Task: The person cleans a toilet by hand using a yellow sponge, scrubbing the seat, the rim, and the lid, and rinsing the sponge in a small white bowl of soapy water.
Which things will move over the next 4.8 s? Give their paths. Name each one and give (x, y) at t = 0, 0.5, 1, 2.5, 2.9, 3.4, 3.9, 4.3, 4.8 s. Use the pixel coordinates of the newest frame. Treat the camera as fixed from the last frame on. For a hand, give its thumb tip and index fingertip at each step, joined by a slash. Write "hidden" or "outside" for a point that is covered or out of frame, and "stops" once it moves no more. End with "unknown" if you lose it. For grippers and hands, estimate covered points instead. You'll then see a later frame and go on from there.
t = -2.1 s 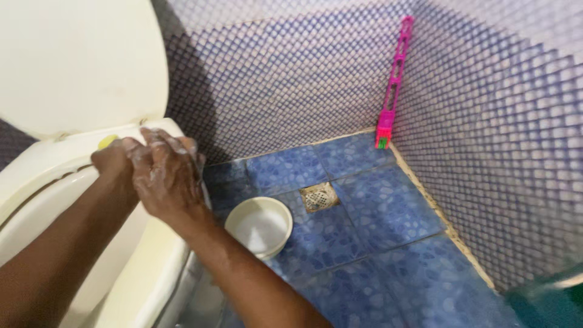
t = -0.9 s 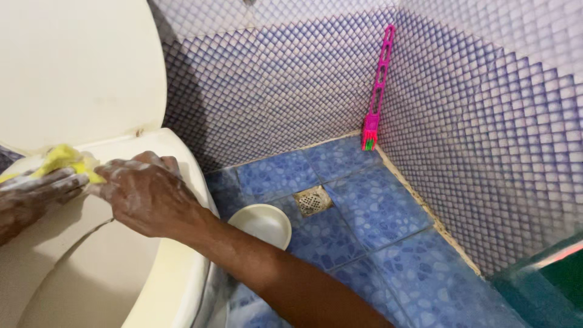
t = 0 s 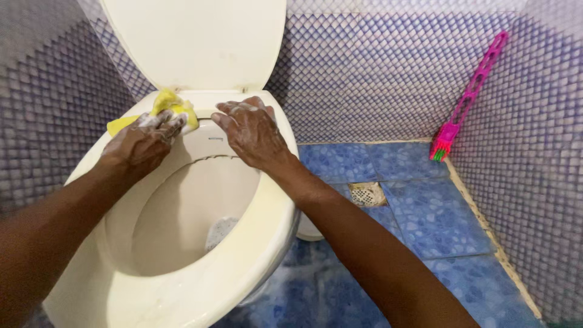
yellow sponge: (166, 111) (102, 189) (99, 198) (230, 218) (208, 224) (250, 176) (248, 165) (255, 113) (260, 113)
left hand: (164, 144)/(174, 122) (114, 232)/(113, 228) (113, 237)/(107, 237) (229, 258)/(210, 207) (211, 175)/(223, 181) (218, 170)/(227, 173) (235, 144)/(237, 157) (253, 97)/(255, 121) (251, 103)/(258, 118)
right hand: (224, 124)/(215, 116) (237, 118)/(234, 118) (234, 159)/(230, 156) (270, 204)/(243, 196) (241, 208)/(221, 208) (252, 199)/(241, 181) (251, 179)/(254, 173) (237, 133)/(246, 128) (253, 138)/(256, 126)

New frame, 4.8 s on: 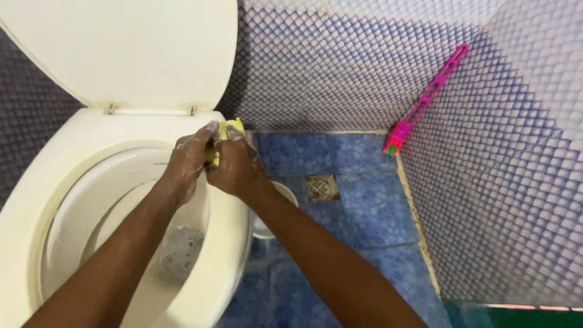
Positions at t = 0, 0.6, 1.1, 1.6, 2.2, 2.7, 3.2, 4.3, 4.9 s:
yellow sponge: (223, 137) (287, 181) (306, 209) (303, 190) (318, 214) (376, 219) (233, 206) (216, 122) (230, 131)
small white plastic bowl: (271, 208) (271, 208) (271, 208) (271, 208) (299, 224) (369, 232) (223, 217) (197, 110) (218, 125)
left hand: (213, 129)/(222, 140) (257, 201)/(259, 190) (306, 204)/(286, 188) (310, 191)/(297, 173) (323, 214)/(312, 200) (378, 241)/(377, 202) (239, 230)/(238, 187) (221, 136)/(211, 112) (230, 144)/(228, 123)
right hand: (215, 164)/(219, 150) (281, 183)/(289, 164) (312, 209)/(301, 187) (300, 231)/(299, 230) (307, 249)/(307, 247) (394, 270)/(387, 264) (284, 247)/(279, 243) (247, 144)/(254, 151) (267, 127)/(279, 79)

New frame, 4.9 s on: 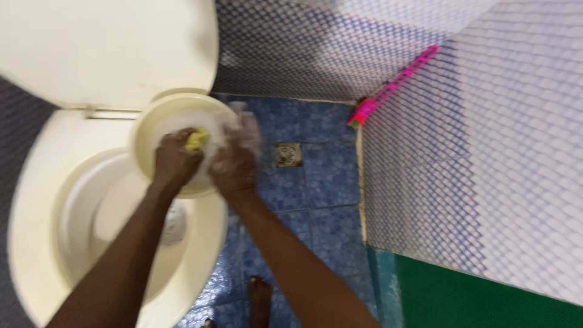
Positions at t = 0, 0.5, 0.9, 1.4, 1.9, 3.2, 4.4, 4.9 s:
yellow sponge: (195, 140) (173, 140) (187, 146) (174, 126) (182, 57) outside outside outside
left hand: (195, 151)/(193, 132) (170, 137)/(175, 136) (176, 162)/(176, 142) (151, 145)/(153, 117) (136, 98)/(133, 85) outside outside (23, 3)/outside
right hand: (218, 150)/(223, 122) (165, 153)/(176, 124) (180, 172)/(175, 137) (182, 133)/(180, 110) (182, 70)/(209, 36) outside (54, 4)/outside (107, 20)/outside

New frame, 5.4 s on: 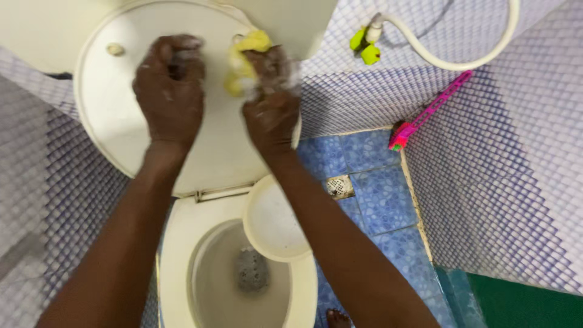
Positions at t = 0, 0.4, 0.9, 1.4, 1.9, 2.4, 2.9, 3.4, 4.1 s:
yellow sponge: (248, 62) (231, 47) (241, 31) (250, 82) (158, 135) (146, 151) (219, 191) (271, 203) (291, 217)
small white plastic bowl: (286, 217) (286, 217) (286, 217) (286, 217) (286, 217) (286, 217) (286, 217) (287, 224) (332, 227)
left hand: (191, 56)/(196, 48) (168, 50)/(172, 47) (129, 24)/(129, 17) (126, 67)/(121, 65) (152, 138)/(160, 137) (126, 168)/(136, 167) (187, 193)/(190, 197) (258, 225)/(242, 216) (260, 226)/(259, 211)
right hand: (247, 90)/(240, 63) (238, 74)/(229, 38) (243, 72)/(234, 12) (241, 106)/(233, 67) (181, 141)/(165, 118) (158, 162)/(143, 150) (225, 195)/(226, 196) (274, 208)/(268, 192) (301, 227)/(295, 208)

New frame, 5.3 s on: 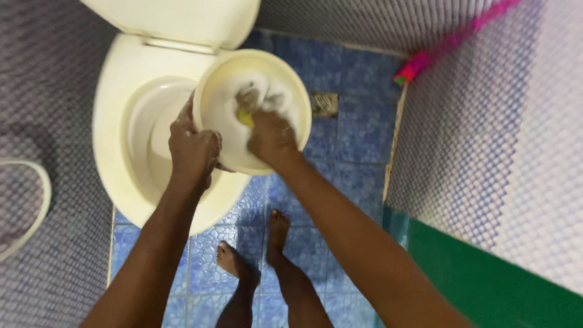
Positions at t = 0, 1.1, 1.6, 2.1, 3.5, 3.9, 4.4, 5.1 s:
yellow sponge: (247, 111) outside outside outside outside outside outside outside
left hand: (213, 140)/(203, 90) outside outside outside outside outside outside outside

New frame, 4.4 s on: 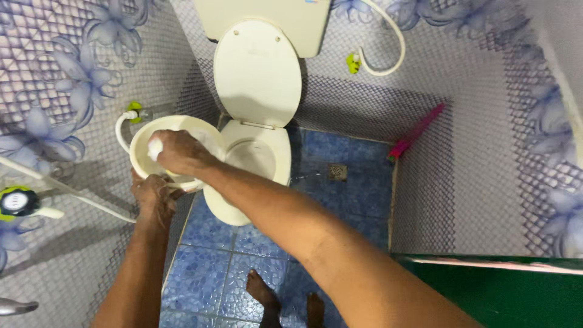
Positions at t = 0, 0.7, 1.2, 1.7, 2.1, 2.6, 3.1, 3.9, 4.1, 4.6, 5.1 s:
yellow sponge: (156, 149) (215, 177) (228, 155) (236, 177) (184, 115) (209, 155) (184, 216) (109, 327) outside outside outside
small white plastic bowl: (177, 152) (215, 164) (203, 167) (235, 167) (198, 164) (199, 158) (180, 208) outside outside outside outside
left hand: (164, 172)/(151, 156) (195, 186)/(182, 164) (186, 190)/(171, 172) (210, 190)/(198, 165) (181, 184)/(166, 164) (175, 174)/(169, 155) (164, 243)/(135, 221) outside outside outside outside
right hand: (158, 155)/(153, 142) (214, 182)/(209, 163) (229, 161)/(213, 149) (237, 179)/(223, 169) (185, 118)/(175, 99) (208, 170)/(202, 147) (194, 223)/(174, 210) outside outside outside outside

